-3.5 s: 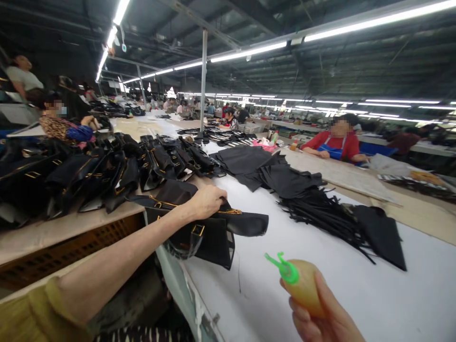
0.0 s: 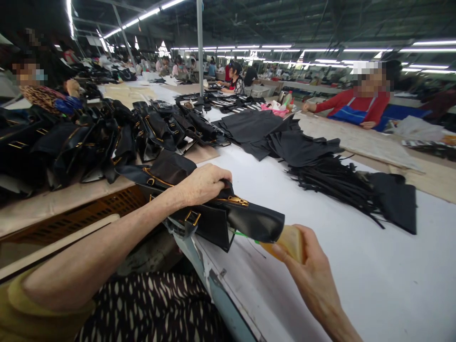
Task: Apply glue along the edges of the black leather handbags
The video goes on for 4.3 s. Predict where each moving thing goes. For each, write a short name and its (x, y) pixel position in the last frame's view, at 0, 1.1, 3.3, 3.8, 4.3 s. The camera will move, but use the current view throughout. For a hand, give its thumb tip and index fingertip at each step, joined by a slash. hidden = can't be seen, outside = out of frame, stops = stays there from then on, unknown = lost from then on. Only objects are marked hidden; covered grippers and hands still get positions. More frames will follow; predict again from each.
black leather handbag: (198, 211) (193, 210) (176, 253) (175, 252) (177, 248)
glue bottle with green nozzle: (286, 242) (287, 243) (281, 267) (283, 272) (281, 279)
left hand: (221, 185)/(229, 192) (210, 187)/(222, 192) (157, 298)/(167, 280) (157, 271)/(158, 268) (151, 264)/(144, 267)
right hand: (275, 240)/(286, 230) (279, 240)/(290, 232) (276, 263)/(283, 257) (277, 266)/(283, 259) (266, 274)/(277, 269)

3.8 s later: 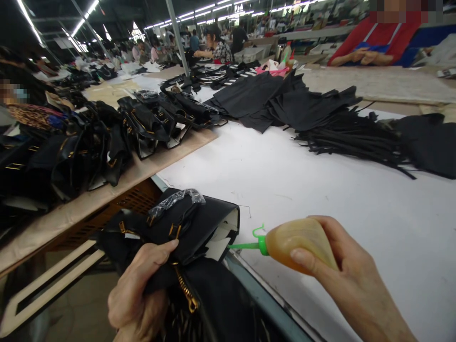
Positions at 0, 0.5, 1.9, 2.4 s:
glue bottle with green nozzle: (299, 245) (296, 255) (286, 260) (289, 276)
left hand: (167, 263)/(165, 261) (156, 258)/(148, 263) (144, 247)/(141, 248) (141, 245)/(139, 246)
right hand: (292, 241)/(298, 231) (279, 254)/(291, 245) (266, 259)/(276, 253) (269, 284)/(280, 257)

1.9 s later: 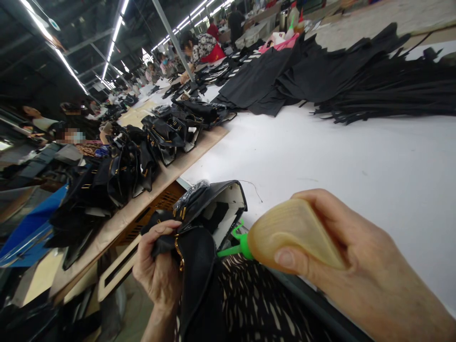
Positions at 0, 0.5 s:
glue bottle with green nozzle: (294, 237) (296, 251)
right hand: (272, 236)/(285, 232) (274, 258)/(288, 235)

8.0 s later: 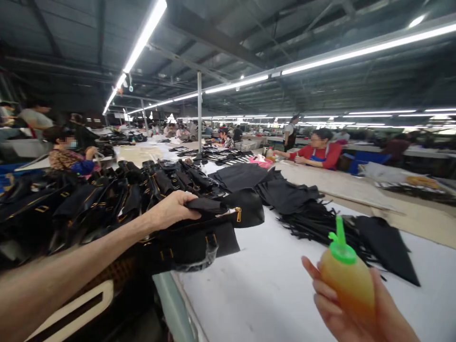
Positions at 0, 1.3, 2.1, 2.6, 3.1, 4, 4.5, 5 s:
black leather handbag: (196, 236) (205, 306) (197, 280) (197, 281) (196, 291) (195, 297) stops
glue bottle with green nozzle: hidden (283, 265) (319, 272) (308, 266) (297, 258) (281, 258) (282, 269) (278, 265)
left hand: (201, 220)/(207, 217) (241, 260)/(228, 267) (199, 224)/(200, 229) (198, 224)/(203, 228) (201, 232)/(200, 237) stops

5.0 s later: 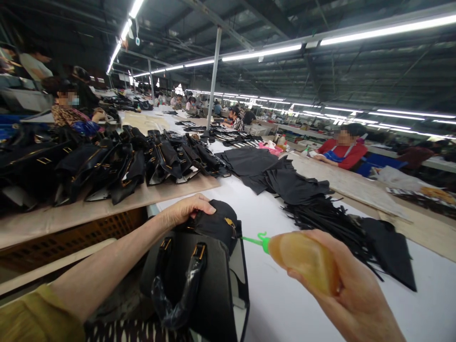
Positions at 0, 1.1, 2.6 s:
black leather handbag: (199, 272) (201, 273) (205, 246)
glue bottle with green nozzle: (302, 259) (321, 299) (320, 296)
left hand: (212, 212)/(206, 215) (214, 213)/(204, 217) (225, 210)/(224, 214)
right hand: (293, 266)/(301, 238) (315, 313)/(316, 268) (315, 294)/(323, 271)

